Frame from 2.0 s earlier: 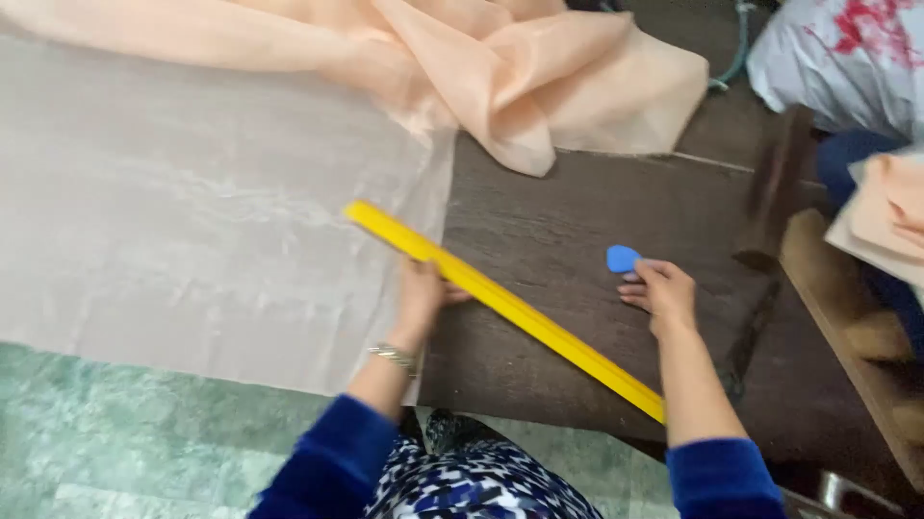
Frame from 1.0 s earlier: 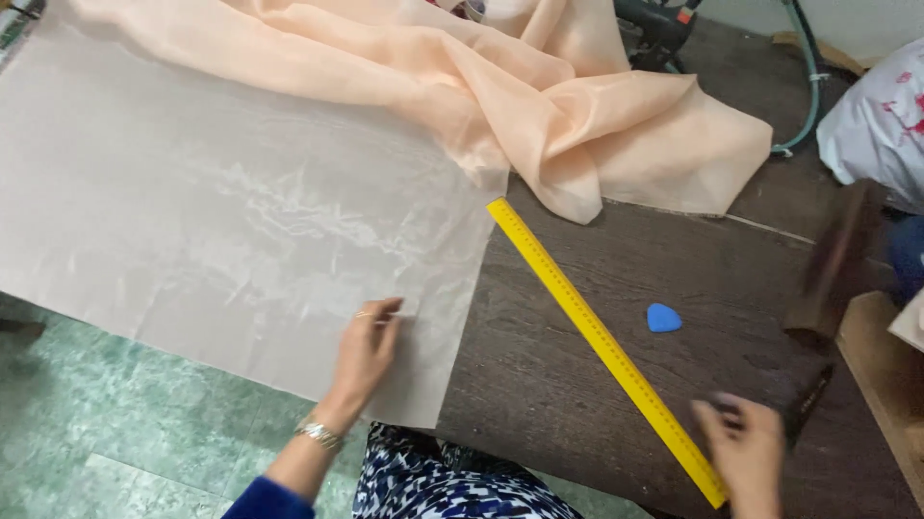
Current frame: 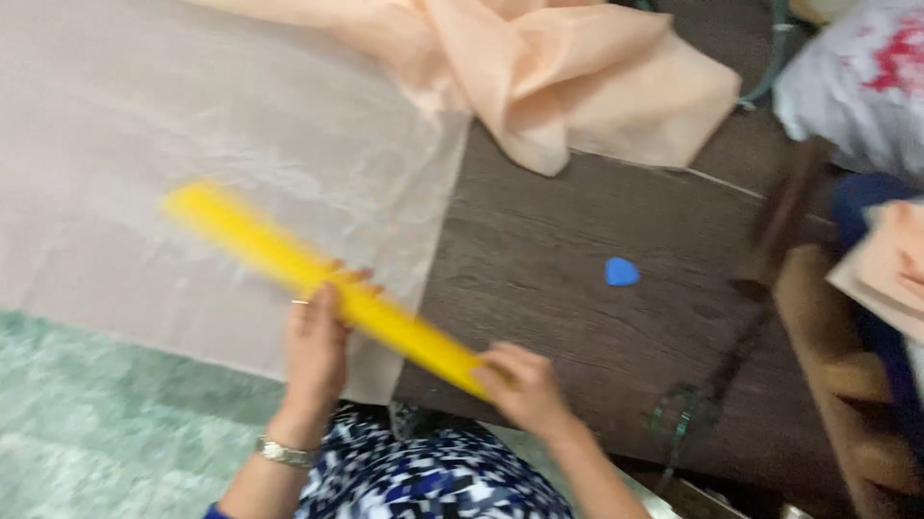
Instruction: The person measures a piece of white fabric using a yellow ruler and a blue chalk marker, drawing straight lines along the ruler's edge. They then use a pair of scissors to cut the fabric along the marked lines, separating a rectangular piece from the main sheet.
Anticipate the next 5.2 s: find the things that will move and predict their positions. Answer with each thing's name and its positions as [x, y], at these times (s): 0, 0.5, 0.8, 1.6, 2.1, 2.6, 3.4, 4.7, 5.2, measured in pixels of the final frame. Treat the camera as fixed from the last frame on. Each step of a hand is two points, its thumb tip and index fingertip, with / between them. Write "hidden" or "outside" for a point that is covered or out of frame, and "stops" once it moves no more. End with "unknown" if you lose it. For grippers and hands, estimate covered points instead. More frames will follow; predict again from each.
yellow ruler: [332, 293] [108, 322] [269, 425] [383, 432] [357, 452] [361, 440] [363, 439] [371, 421] [372, 421]
blue tailor's chalk: [621, 271] [631, 274] [622, 269] [456, 260] [469, 217] [465, 217] [463, 219] [430, 238] [439, 242]
left hand: [335, 292]/[333, 275] [126, 307]/[144, 311] [306, 367]/[293, 359] [412, 380]/[395, 349] [383, 379]/[367, 352] [389, 365]/[378, 345] [389, 366]/[378, 347] [395, 365]/[378, 342] [397, 363]/[380, 343]
right hand: [479, 371]/[481, 363] [627, 281]/[653, 274] [614, 271]/[642, 265] [458, 265]/[459, 257] [467, 219]/[474, 211] [464, 218]/[467, 209] [463, 220]/[464, 210] [430, 240]/[431, 236] [437, 243]/[436, 240]

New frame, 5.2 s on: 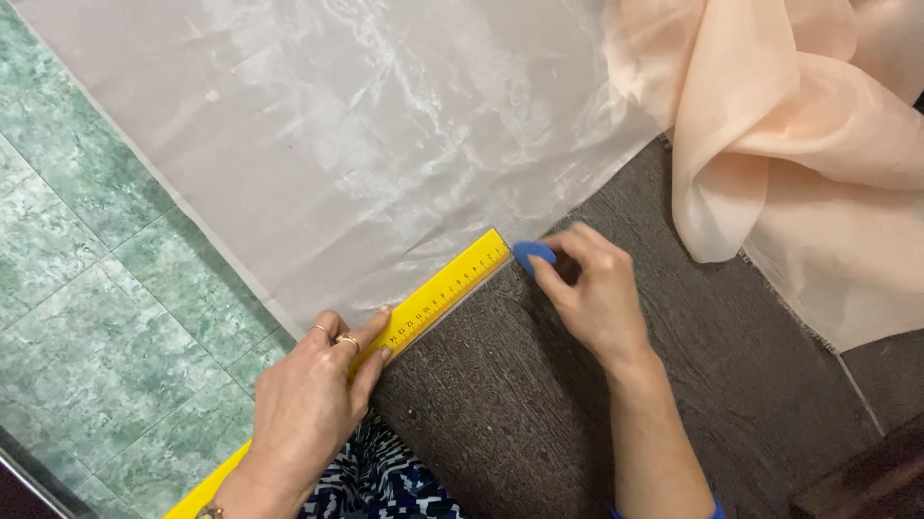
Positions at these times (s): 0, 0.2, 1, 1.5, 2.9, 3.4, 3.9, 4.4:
yellow ruler: [318, 391] [302, 384] [250, 390] [266, 378] [216, 362] [221, 361] [214, 364] [232, 355]
blue tailor's chalk: [534, 257] [565, 277] [561, 242] [521, 212] [536, 223] [529, 220] [494, 188] [474, 181]
left hand: [388, 355]/[383, 316] [373, 354]/[377, 311] [351, 326]/[358, 292] [355, 320]/[360, 282] [317, 296]/[325, 262] stops
right hand: [531, 256]/[531, 251] [563, 277]/[567, 276] [562, 244]/[566, 231] [522, 216]/[526, 211] [537, 228]/[543, 220] [530, 224]/[535, 215] [498, 194]/[503, 183] [476, 183]/[479, 180]

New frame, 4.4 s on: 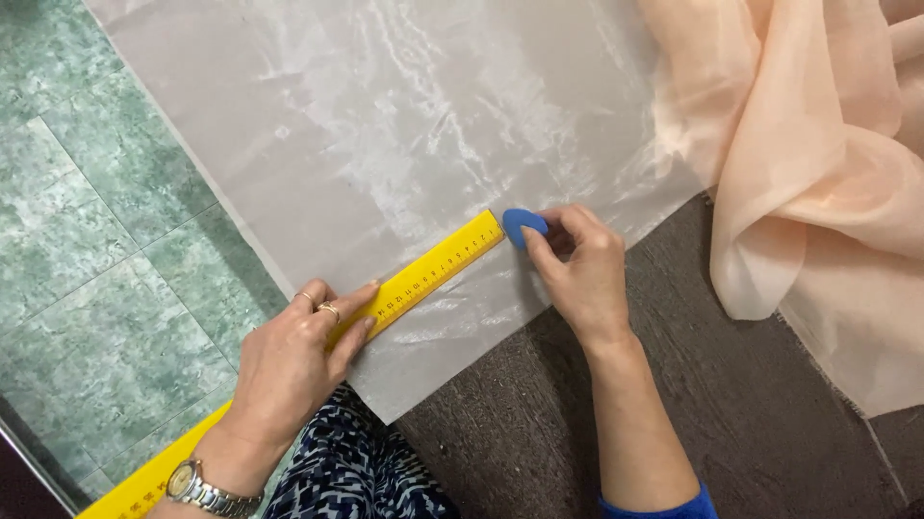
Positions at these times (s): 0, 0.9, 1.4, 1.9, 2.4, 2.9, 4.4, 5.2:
yellow ruler: [282, 379] [244, 364] [245, 355] [249, 353] [250, 353] [248, 353] [186, 347] [200, 311]
blue tailor's chalk: [524, 228] [559, 245] [554, 246] [552, 238] [541, 219] [530, 207] [645, 250] [632, 214]
left hand: [370, 325]/[374, 289] [344, 301]/[356, 267] [346, 294]/[359, 260] [344, 295]/[356, 263] [340, 295]/[354, 263] [343, 294]/[355, 263] [241, 297]/[241, 252] [307, 253]/[324, 220]
right hand: [525, 230]/[529, 227] [563, 249]/[570, 243] [557, 251]/[562, 244] [554, 245]/[560, 237] [543, 224]/[547, 214] [533, 211]/[537, 203] [649, 254]/[655, 260] [638, 219]/[643, 221]

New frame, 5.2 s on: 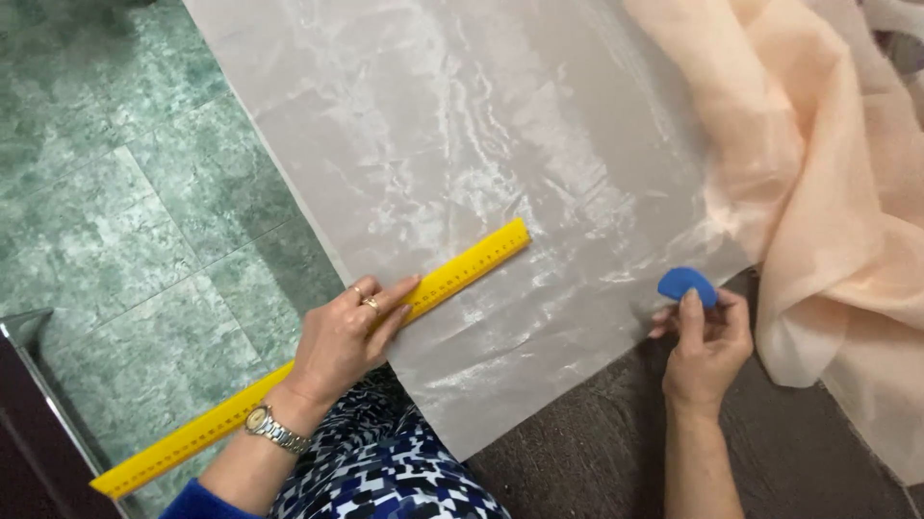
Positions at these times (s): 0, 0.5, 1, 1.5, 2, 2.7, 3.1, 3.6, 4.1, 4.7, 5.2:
yellow ruler: [318, 358] [329, 349] [334, 346] [334, 351] [337, 348] [349, 341] [356, 340] [300, 324] [307, 310] stops
blue tailor's chalk: [686, 287] [631, 241] [608, 235] [572, 233] [570, 230] [557, 228] [549, 230] [588, 240] [571, 227] stops
left hand: [402, 310]/[418, 282] [408, 306]/[422, 279] [409, 304]/[422, 278] [410, 304]/[423, 278] [411, 303]/[421, 278] [413, 302]/[423, 271] [412, 307]/[419, 277] [388, 273]/[398, 247] [389, 264]/[402, 240] stops
right hand: [691, 293]/[695, 294] [633, 248]/[636, 246] [611, 241]/[616, 239] [573, 236]/[580, 234] [569, 233]/[575, 233] [558, 232]/[563, 234] [550, 235]/[560, 242] [591, 246]/[599, 243] [574, 232]/[582, 227] stops

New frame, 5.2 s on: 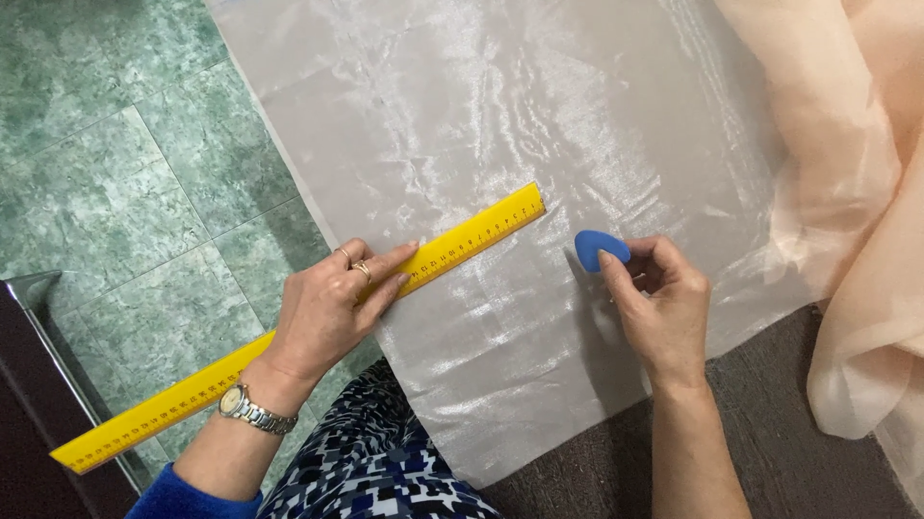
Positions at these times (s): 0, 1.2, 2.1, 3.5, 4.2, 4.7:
yellow ruler: [308, 327] [318, 321] [280, 290] [259, 288] [254, 263] [258, 265]
blue tailor's chalk: [601, 251] [564, 212] [593, 226] [569, 205] [572, 191] [564, 180]
left hand: [398, 277]/[414, 250] [401, 278]/[408, 246] [379, 243]/[394, 217] [370, 233]/[381, 210] [360, 212]/[376, 188] [362, 211]/[377, 187]
right hand: [603, 254]/[613, 251] [568, 216]/[578, 230] [596, 232]/[605, 230] [572, 207]/[583, 202] [575, 196]/[583, 196] [565, 188]/[573, 186]

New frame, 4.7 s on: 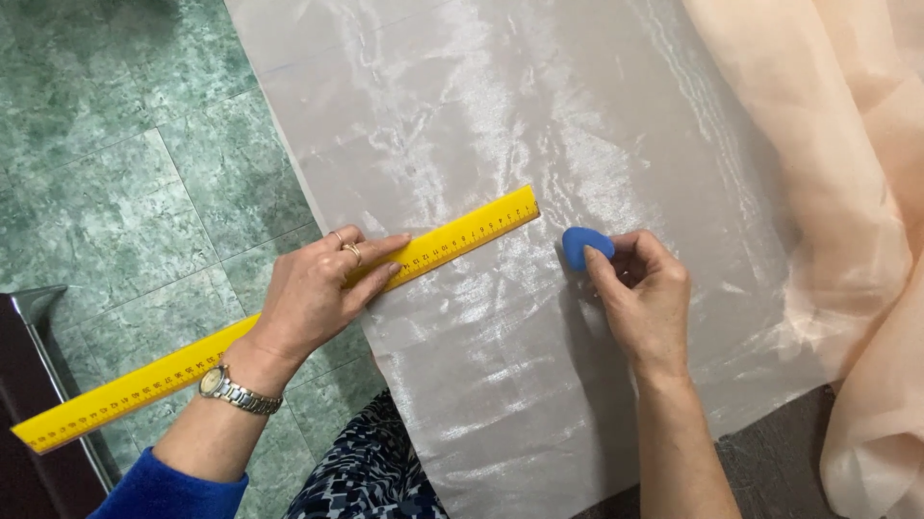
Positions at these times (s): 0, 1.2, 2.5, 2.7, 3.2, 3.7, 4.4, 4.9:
yellow ruler: [286, 317] [290, 318] [279, 279] [285, 272] [296, 266] stops
blue tailor's chalk: [586, 247] [555, 201] [627, 243] [620, 227] [610, 210] [602, 203] [596, 201] [593, 194]
left hand: [389, 267]/[405, 244] [398, 267]/[410, 249] [386, 234]/[402, 214] [389, 232]/[404, 211] stops
right hand: [587, 254]/[595, 252] [557, 209]/[565, 207] [629, 251]/[639, 250] [623, 235]/[631, 232] [610, 217]/[620, 212] [601, 209]/[611, 205] [595, 206]/[605, 204] [588, 201]/[597, 198]

